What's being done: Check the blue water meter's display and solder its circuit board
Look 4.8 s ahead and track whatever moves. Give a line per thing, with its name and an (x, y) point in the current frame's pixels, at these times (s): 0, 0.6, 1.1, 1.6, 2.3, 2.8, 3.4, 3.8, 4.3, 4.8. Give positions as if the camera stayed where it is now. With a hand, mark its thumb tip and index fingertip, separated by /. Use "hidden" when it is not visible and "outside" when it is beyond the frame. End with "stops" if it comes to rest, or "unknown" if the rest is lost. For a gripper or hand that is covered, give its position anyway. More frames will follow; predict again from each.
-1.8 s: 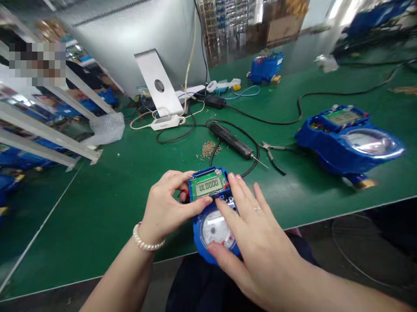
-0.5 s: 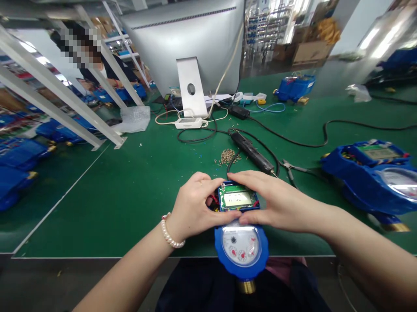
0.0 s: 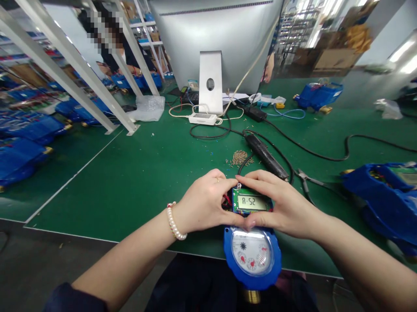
left hand: (251, 227)/(239, 195) (227, 207)/(239, 190) (228, 204)/(231, 201) (230, 203)/(229, 184) (248, 217)/(246, 185) (257, 216)/(249, 184) (255, 215)/(253, 189) (255, 215)/(250, 188) (257, 215)/(254, 188) (238, 212)/(236, 185)
right hand: (243, 225)/(236, 180) (247, 213)/(242, 185) (249, 212)/(242, 185) (248, 216)/(242, 185) (273, 206)/(260, 180) (271, 212)/(259, 182) (280, 209)/(271, 188) (275, 205)/(269, 189) (266, 219)/(263, 183) (263, 212)/(258, 186)

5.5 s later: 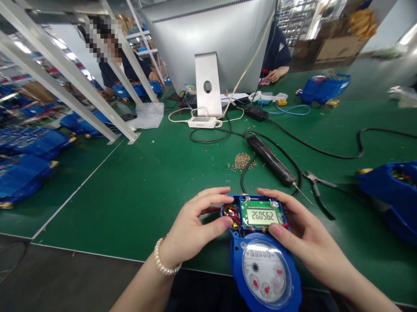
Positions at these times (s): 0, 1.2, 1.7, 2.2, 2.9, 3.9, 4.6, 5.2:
blue water meter with LCD display: (262, 253) (258, 253) (250, 234) (251, 232) (246, 226) (260, 227) (259, 229) (259, 232)
black corded electric screwdriver: (270, 159) (270, 159) (267, 154) (301, 149) (394, 115) outside outside outside
left hand: (231, 219)/(233, 203) (256, 234)/(252, 198) (250, 218)/(246, 188) (251, 217)/(247, 188) (249, 215)/(245, 187) (254, 223)/(251, 190) (253, 222)/(247, 187) (252, 220)/(247, 187)
right hand: (270, 224)/(264, 194) (267, 224)/(267, 196) (277, 160)/(269, 153) (297, 141)/(293, 134) (397, 94)/outside outside unknown

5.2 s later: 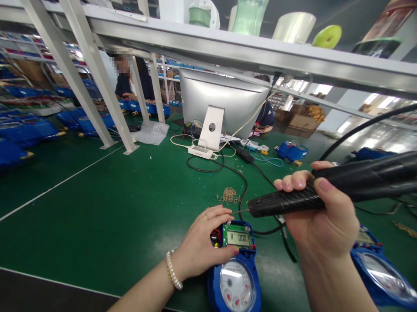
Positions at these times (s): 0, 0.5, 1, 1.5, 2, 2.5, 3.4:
blue water meter with LCD display: (235, 268) (234, 268) (233, 269) (234, 269) (233, 270) (230, 271) (217, 254)
black corded electric screwdriver: (332, 189) (339, 186) (362, 213) (344, 197) (346, 200) (354, 190) (336, 242)
left hand: (234, 252)/(233, 220) (233, 250)/(233, 221) (237, 254)/(235, 222) (238, 255)/(236, 223) (238, 254)/(237, 222) (236, 252)/(235, 221) (218, 200)/(217, 203)
right hand: (315, 178)/(318, 167) (319, 176)/(323, 162) (365, 192)/(346, 173) (316, 195)/(310, 176) (292, 206)/(292, 188) (288, 204)/(284, 181) (311, 225)/(307, 215)

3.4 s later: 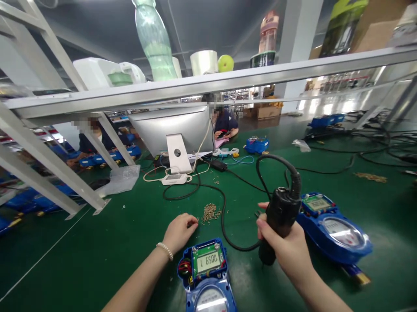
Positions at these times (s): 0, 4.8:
black corded electric screwdriver: (278, 225) (170, 183)
right hand: (258, 218)/(260, 207) (156, 200)/(159, 191)

